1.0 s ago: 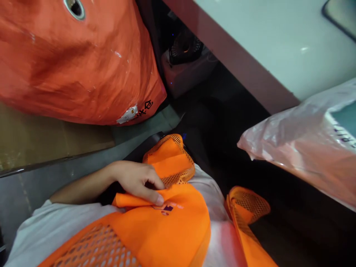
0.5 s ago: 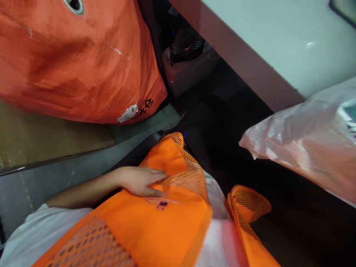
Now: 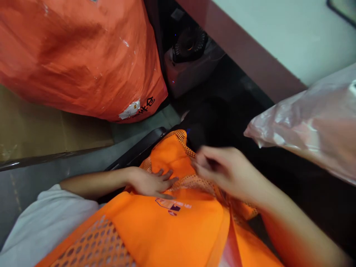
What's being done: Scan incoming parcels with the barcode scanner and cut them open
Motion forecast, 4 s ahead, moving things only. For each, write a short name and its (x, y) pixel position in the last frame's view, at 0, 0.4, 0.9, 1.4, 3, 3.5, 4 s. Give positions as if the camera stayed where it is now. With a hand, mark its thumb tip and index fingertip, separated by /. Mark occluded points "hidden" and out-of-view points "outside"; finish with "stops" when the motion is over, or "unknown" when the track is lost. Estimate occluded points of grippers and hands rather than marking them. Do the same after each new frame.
white plastic mailer bag: (314, 126) (314, 126) (314, 126) (314, 126) (304, 180) hidden hidden
small white product box: outside outside outside outside (313, 176) outside hidden
left hand: (173, 203)/(178, 179) (173, 214)/(176, 184) (171, 216)/(176, 184) (169, 199)/(170, 181) (313, 209)/outside unknown
right hand: (188, 159)/(195, 164) (157, 153)/(157, 154) (157, 160)/(150, 154) (185, 170)/(170, 158) outside unknown

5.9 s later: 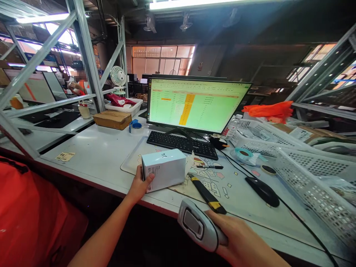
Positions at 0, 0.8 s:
gray barcode scanner: (201, 225) (230, 174)
right hand: (213, 236)/(205, 227) (195, 156)/(194, 149)

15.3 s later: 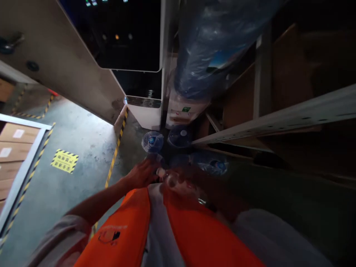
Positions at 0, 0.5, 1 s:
clear plastic drinking bottle: (181, 185) (159, 140) (167, 135)
left hand: (156, 178)/(157, 169) (165, 124)/(159, 130) (169, 125)/(171, 127)

